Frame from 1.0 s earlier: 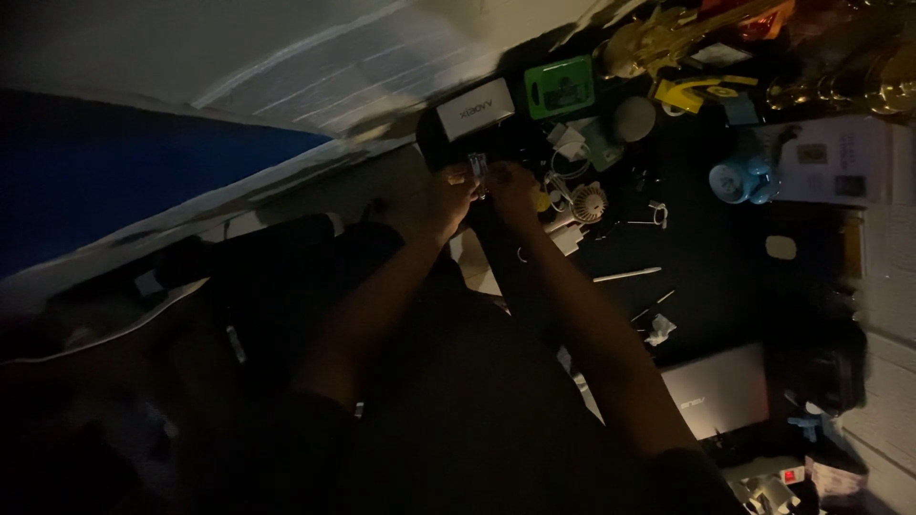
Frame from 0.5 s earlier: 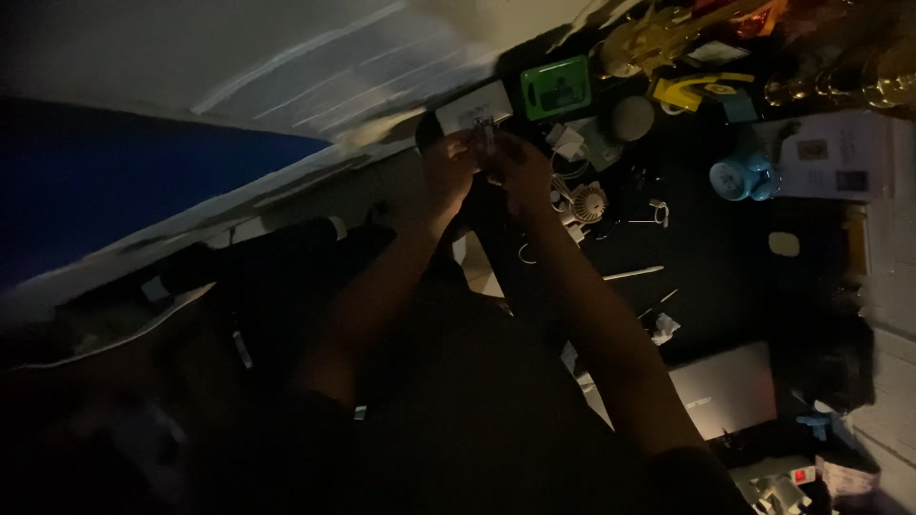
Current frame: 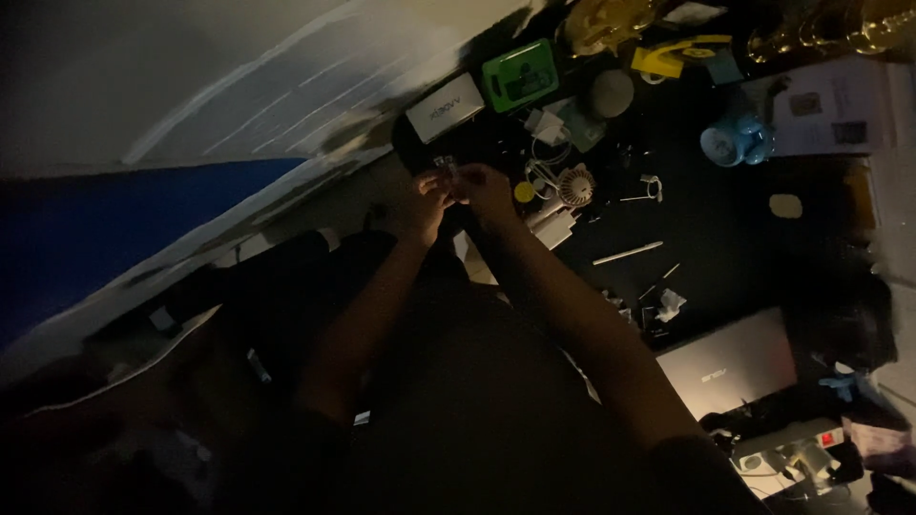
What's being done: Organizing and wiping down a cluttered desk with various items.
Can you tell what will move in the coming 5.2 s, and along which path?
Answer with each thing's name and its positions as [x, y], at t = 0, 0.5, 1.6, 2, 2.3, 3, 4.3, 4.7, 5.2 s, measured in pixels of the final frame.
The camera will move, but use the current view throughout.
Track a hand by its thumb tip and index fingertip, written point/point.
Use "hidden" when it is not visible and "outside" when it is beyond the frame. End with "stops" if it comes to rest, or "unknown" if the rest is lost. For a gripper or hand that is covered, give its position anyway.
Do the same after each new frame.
silver nail clipper: [441, 172] [431, 177] [436, 160] [441, 154] [440, 156] [436, 148] [430, 202] stops
silver nail clipper: [452, 170] [450, 162] [465, 150] [458, 141] [449, 145] [432, 183] stops
small pale handheld fan: [567, 193] [567, 193] [567, 193] [567, 193] [567, 193] [567, 193] [567, 193] [609, 260] [599, 269]
striped wiping cloth: [615, 306] [615, 306] [615, 306] [615, 306] [615, 306] [615, 306] [615, 306] [786, 397] [767, 431]
left hand: [445, 181]/[448, 168] [432, 184]/[428, 174] [429, 158]/[434, 157] [440, 158]/[437, 171] [439, 158]/[433, 173] [430, 160]/[433, 173] [514, 254]/[506, 243] [579, 268]/[584, 227] [569, 269]/[564, 237]
right hand: [457, 178]/[460, 168] [462, 169]/[463, 143] [473, 163]/[476, 154] [462, 142]/[466, 143] [449, 152]/[460, 156] [452, 171]/[459, 169] [577, 284]/[579, 279] [585, 361]/[601, 348] [574, 385]/[600, 379]

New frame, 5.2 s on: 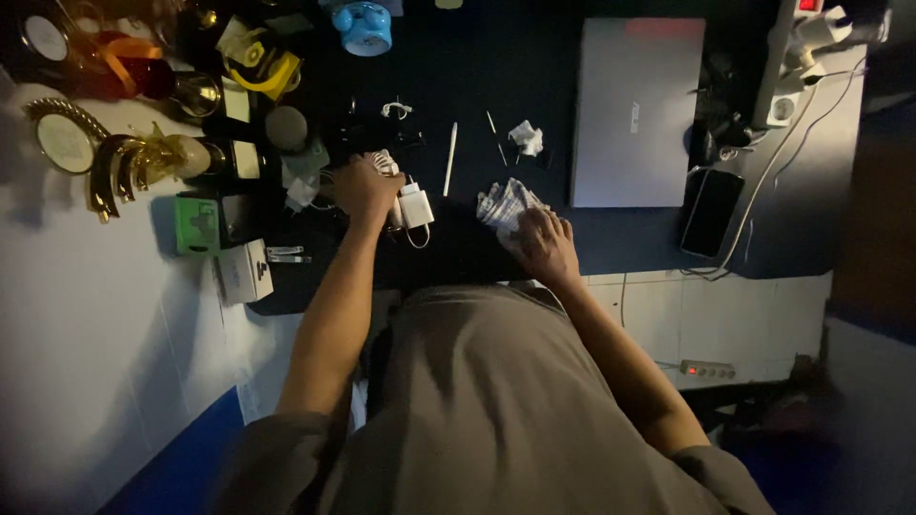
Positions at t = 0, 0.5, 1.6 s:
small pale handheld fan: [385, 175] [390, 180] [549, 209]
striped wiping cloth: [507, 209] [508, 214] [579, 157]
left hand: [402, 180]/[369, 166] [416, 188]/[364, 153] [524, 172]/[541, 169]
right hand: [509, 244]/[524, 214] [522, 245]/[513, 214] [552, 174]/[565, 140]

